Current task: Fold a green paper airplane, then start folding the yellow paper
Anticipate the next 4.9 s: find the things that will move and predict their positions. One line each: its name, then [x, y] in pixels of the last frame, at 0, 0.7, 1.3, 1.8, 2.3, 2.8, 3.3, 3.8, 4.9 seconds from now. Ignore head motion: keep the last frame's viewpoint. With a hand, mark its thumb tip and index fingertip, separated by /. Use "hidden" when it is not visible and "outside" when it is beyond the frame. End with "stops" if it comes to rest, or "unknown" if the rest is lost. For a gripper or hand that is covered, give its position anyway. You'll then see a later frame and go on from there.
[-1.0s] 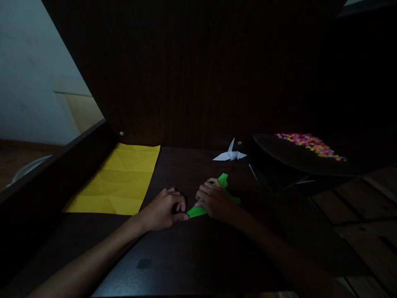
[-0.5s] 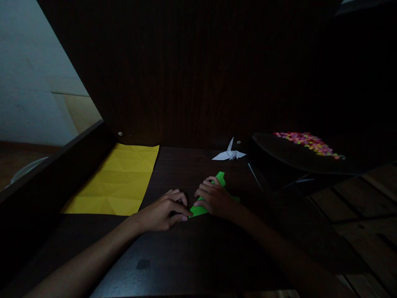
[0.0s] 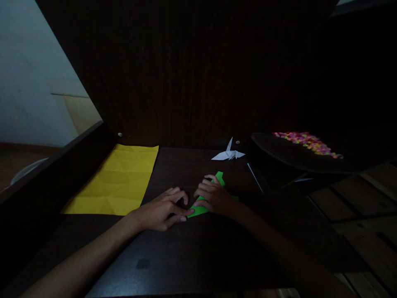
green paper airplane: [204, 205] [203, 204] [202, 203] [199, 201] [198, 196] [192, 192] stops
left hand: [185, 221]/[195, 217] [177, 230]/[188, 222] [174, 237]/[173, 238] [186, 217]/[193, 209] [190, 234]/[198, 207] [196, 230]/[194, 206] [195, 227]/[195, 216] [195, 227]/[197, 222] [194, 222]/[199, 203]
right hand: [194, 204]/[196, 199] [197, 203]/[197, 195] [196, 203]/[196, 194] [193, 201]/[191, 185] [192, 196]/[193, 179] [195, 204]/[188, 200] [196, 205]/[188, 202] [197, 203]/[189, 199] [197, 192]/[189, 183]

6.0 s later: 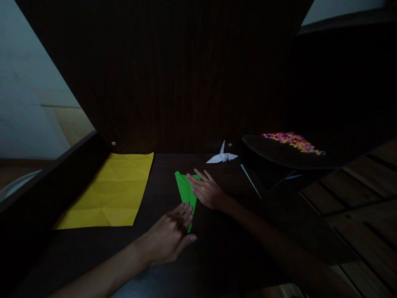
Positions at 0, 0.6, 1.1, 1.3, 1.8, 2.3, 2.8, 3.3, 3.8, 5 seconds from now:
green paper airplane: [189, 198] [187, 195] [188, 189] [188, 183] [186, 182] [190, 192] [193, 192] [194, 191] [192, 191] [194, 205]
left hand: [194, 238]/[197, 218] [195, 239]/[195, 215] [176, 213]/[190, 194] [171, 207]/[182, 186] [179, 199]/[177, 185] [186, 204]/[189, 198] [181, 203]/[189, 189] [181, 205]/[193, 189] [183, 198]/[189, 189] [191, 210]/[193, 222]
right hand: [193, 190]/[185, 179] [196, 187]/[190, 175] [203, 180]/[196, 172] [209, 176]/[204, 166] [205, 179]/[202, 169] [193, 189]/[198, 194] [197, 188]/[197, 191] [191, 193]/[189, 198] [193, 191]/[191, 198] [197, 186]/[194, 194]

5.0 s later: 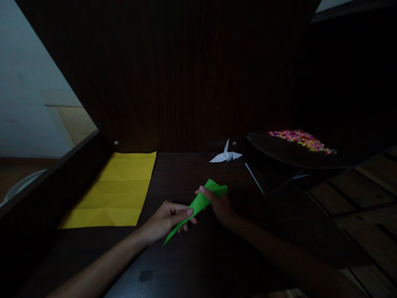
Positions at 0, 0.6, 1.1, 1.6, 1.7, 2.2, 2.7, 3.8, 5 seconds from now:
green paper airplane: [197, 206] [195, 212] [196, 209] [195, 214] [194, 217] [192, 227] [186, 213] [186, 216] [188, 210]
left hand: [195, 211]/[196, 223] [196, 212]/[199, 223] [194, 212]/[199, 219] [197, 215]/[197, 223] [196, 212]/[197, 222] [196, 213]/[189, 230] [187, 198]/[190, 205] [185, 193]/[186, 196] [190, 203]/[178, 191]
right hand: [200, 187]/[197, 194] [197, 192]/[194, 199] [201, 190]/[197, 192] [200, 192]/[199, 196] [197, 195]/[196, 198] [193, 201]/[194, 205] [195, 192]/[196, 201] [193, 195]/[196, 204] [196, 189]/[199, 198]

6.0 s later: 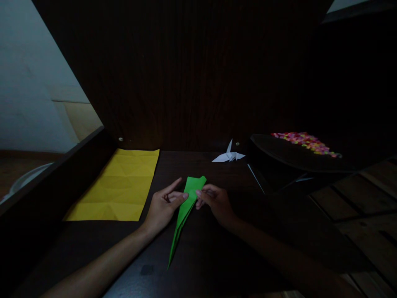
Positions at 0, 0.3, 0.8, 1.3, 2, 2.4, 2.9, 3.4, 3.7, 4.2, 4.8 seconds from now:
green paper airplane: [187, 205] [186, 205] [184, 206] [184, 213] [189, 230] [196, 218] [197, 216] [197, 214] [197, 214] [198, 210] [199, 205]
left hand: [189, 196]/[183, 180] [189, 196]/[182, 193] [187, 195]/[186, 192] [190, 201]/[184, 187] [198, 223]/[194, 206] [196, 216]/[195, 219] [197, 219]/[195, 224] [195, 219]/[195, 221] [195, 220]/[196, 220] [194, 213]/[189, 223] [190, 205]/[187, 222]
right hand: [196, 191]/[199, 196] [196, 192]/[199, 196] [195, 193]/[197, 197] [201, 191]/[198, 183] [198, 218]/[196, 220] [203, 206]/[204, 209] [205, 205]/[206, 207] [205, 205]/[206, 207] [205, 205]/[205, 207] [206, 201]/[207, 203] [208, 197]/[208, 200]

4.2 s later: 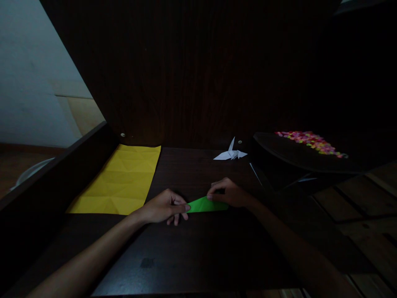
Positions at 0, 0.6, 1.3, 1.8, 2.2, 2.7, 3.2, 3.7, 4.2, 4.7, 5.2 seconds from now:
green paper airplane: [198, 206] [199, 202] [200, 200] [200, 201] [199, 203] [199, 202] [201, 199] [201, 194] [202, 191] [198, 195] [198, 199]
left hand: [194, 210]/[189, 219] [190, 202]/[187, 218] [188, 199]/[184, 217] [190, 208]/[187, 218] [189, 210]/[189, 218] [190, 211]/[185, 220] [188, 207]/[179, 219] [185, 195]/[180, 210] [183, 196]/[187, 193] [184, 196]/[190, 196] [183, 202]/[188, 204]
right hand: [207, 197]/[207, 200] [208, 194]/[209, 197] [210, 192]/[210, 194] [210, 193]/[210, 195] [210, 193]/[210, 196] [210, 193]/[210, 196] [212, 191]/[212, 193] [213, 187]/[213, 189] [215, 185]/[214, 187] [199, 199]/[191, 190] [199, 197]/[192, 198]

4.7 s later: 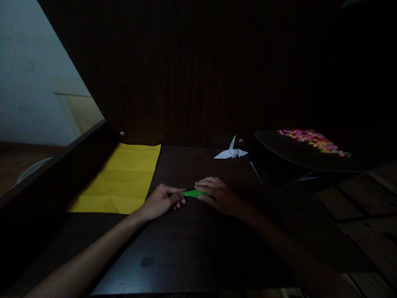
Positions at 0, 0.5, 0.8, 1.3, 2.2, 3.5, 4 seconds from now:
left hand: [185, 195]/[190, 195] [183, 201]/[189, 203] [182, 203]/[183, 206] [183, 203]/[183, 204] [184, 205]/[184, 205] [181, 205]/[188, 197] [184, 204]/[193, 196]
right hand: [199, 198]/[192, 189] [200, 197]/[193, 197] [199, 199]/[192, 196] [196, 207]/[187, 194] [196, 212]/[186, 202] [201, 204]/[190, 198] [199, 201]/[191, 200]

